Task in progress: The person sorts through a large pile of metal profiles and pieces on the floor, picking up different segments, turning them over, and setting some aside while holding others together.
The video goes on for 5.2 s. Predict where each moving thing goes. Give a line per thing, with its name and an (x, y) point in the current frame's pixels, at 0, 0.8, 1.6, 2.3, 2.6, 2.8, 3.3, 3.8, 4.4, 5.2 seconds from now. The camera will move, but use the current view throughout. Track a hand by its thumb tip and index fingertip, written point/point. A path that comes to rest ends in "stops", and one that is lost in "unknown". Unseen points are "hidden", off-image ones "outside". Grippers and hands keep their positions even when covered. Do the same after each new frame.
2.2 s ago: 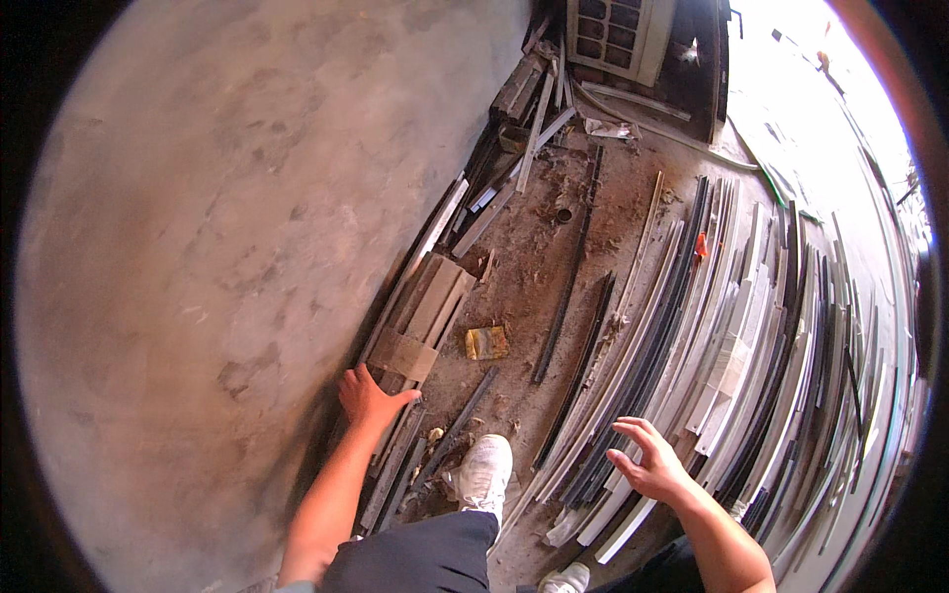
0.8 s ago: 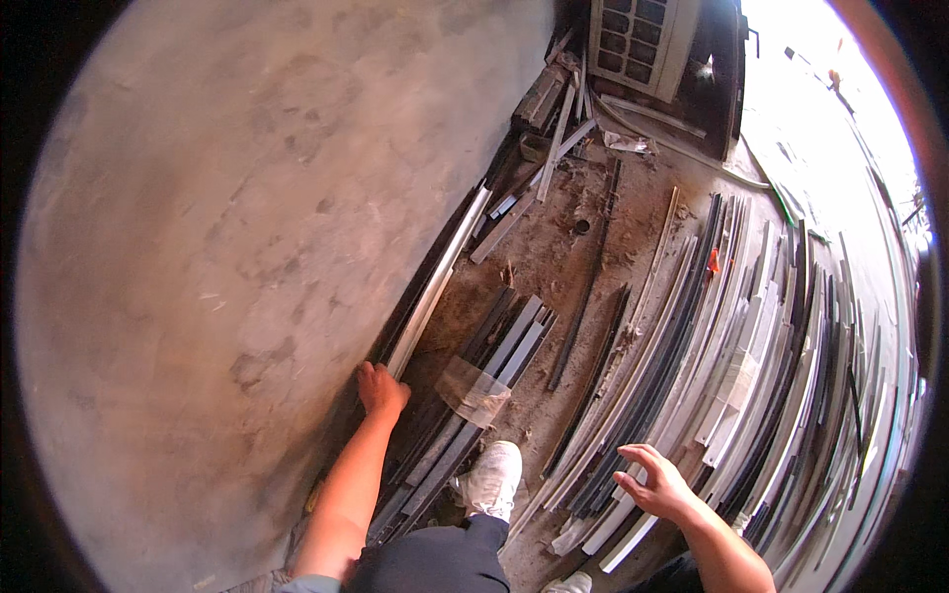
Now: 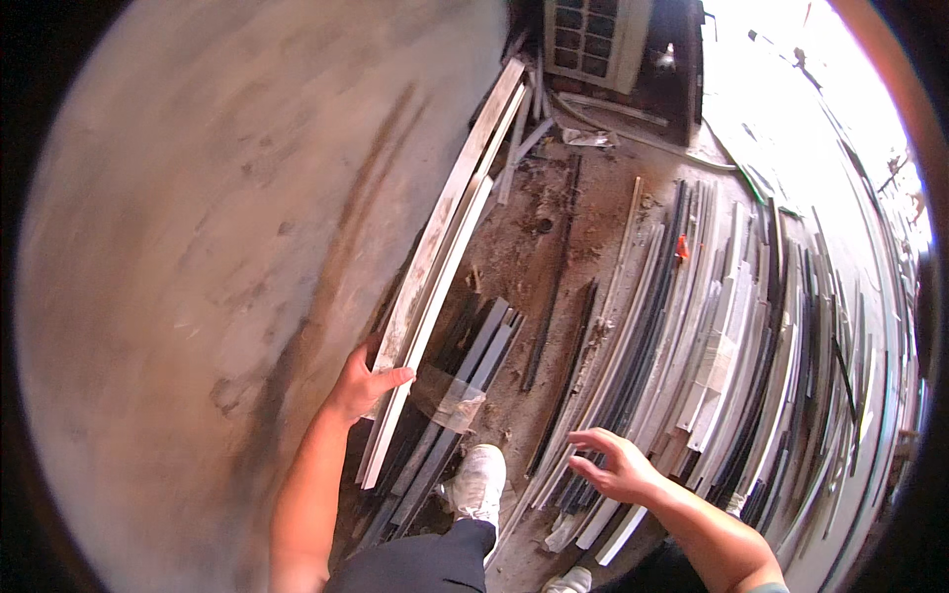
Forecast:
long dusty white profile: (436, 237) (618, 210) (631, 286) (632, 317) (609, 318) (600, 320) (598, 308) (592, 322) (590, 311) (596, 310)
white profile with yellow stain: (420, 338) (639, 331) (643, 388) (619, 401) (607, 395) (600, 397) (591, 384) stops
thin light gray strip: (482, 178) (709, 267) (712, 326) (688, 318) hidden hidden hidden hidden hidden hidden
left hand: (411, 370)/(405, 341) (638, 325)/(621, 307) (643, 385)/(630, 362) (614, 421)/(602, 390) (612, 415)/(593, 387) (605, 414)/(588, 384) (591, 405)/(569, 372) (586, 401)/(574, 378) (581, 405)/(577, 393) (591, 420)/(581, 396)
right hand: (571, 463)/(571, 440) (636, 408)/(615, 398) (643, 440)/(644, 414) (597, 470)/(591, 441) (600, 452)/(586, 435) (594, 441)/(580, 433) (589, 430)/(575, 413) (585, 425)/(569, 418) (578, 429)/(571, 430) (584, 427)/(573, 430)

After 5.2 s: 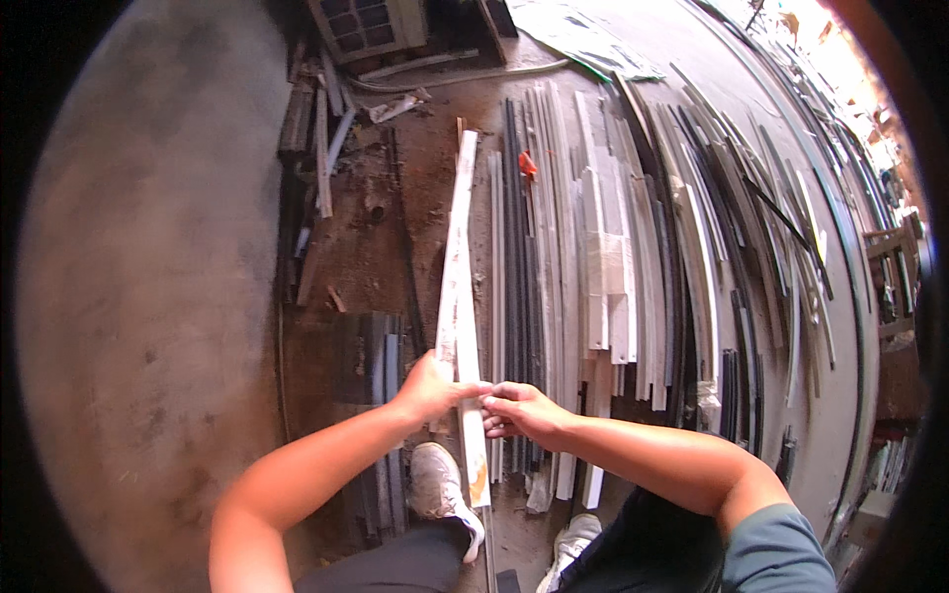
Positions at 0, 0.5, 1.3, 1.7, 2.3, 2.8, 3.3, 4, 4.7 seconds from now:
long dusty white profile: (452, 274) (463, 257) (461, 265) (432, 228) (445, 236) (475, 237) (488, 271) (522, 293) (576, 254)
white profile with yellow stain: (467, 360) (460, 356) (499, 349) (482, 334) (494, 353) (523, 327) (602, 275) (655, 258) (665, 261)
left hand: (487, 388)/(470, 366) (474, 365)/(447, 346) (512, 367)/(509, 360) (497, 344)/(493, 333) (498, 353)/(502, 338) (519, 367)/(519, 333) (504, 378)/(497, 360) (506, 369)/(495, 360) (548, 377)/(536, 358)
right hand: (486, 397)/(480, 402) (499, 383)/(490, 397) (512, 400)/(506, 394) (524, 446)/(503, 437) (527, 467)/(501, 432) (519, 463)/(522, 419) (586, 361)/(596, 339) (653, 339)/(663, 327) (572, 360)/(565, 347)

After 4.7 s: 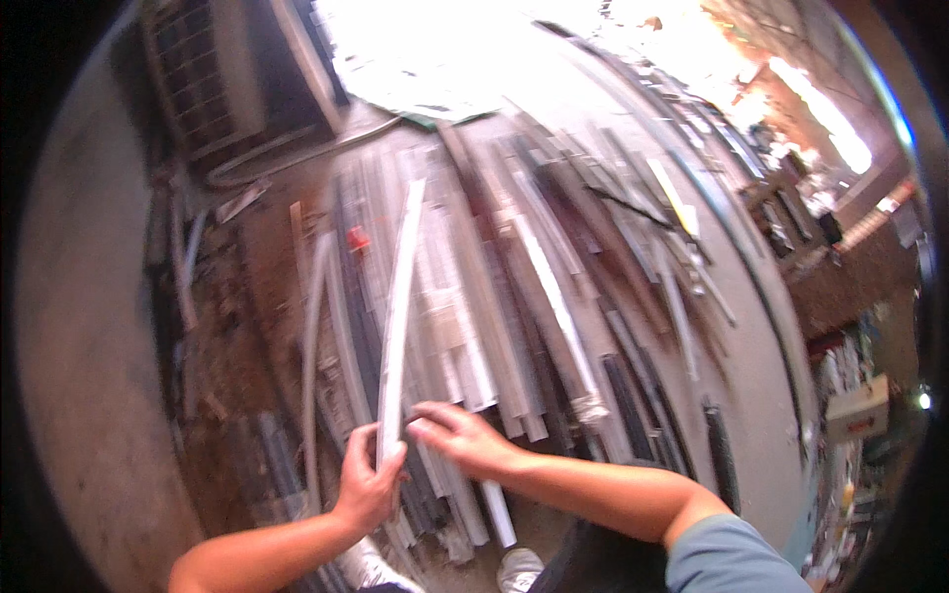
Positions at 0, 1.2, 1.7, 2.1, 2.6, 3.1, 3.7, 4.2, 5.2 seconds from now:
bunch of short gray profiles: hidden hidden hidden hidden hidden outside outside outside (160, 550)
left hand: (400, 446)/(388, 431) (283, 492)/(261, 469) (297, 543)/(259, 537) (320, 560)/(282, 548) (304, 557)/(285, 546) (317, 585)/(295, 582) outside outside (183, 552)/(187, 543)
right hand: (416, 426)/(414, 412) (445, 431)/(441, 400) (403, 474)/(396, 453) (388, 487)/(382, 466) (387, 497)/(380, 477) (411, 477)/(394, 457) (530, 352)/(522, 342) (541, 355)/(536, 349) (462, 377)/(457, 367)

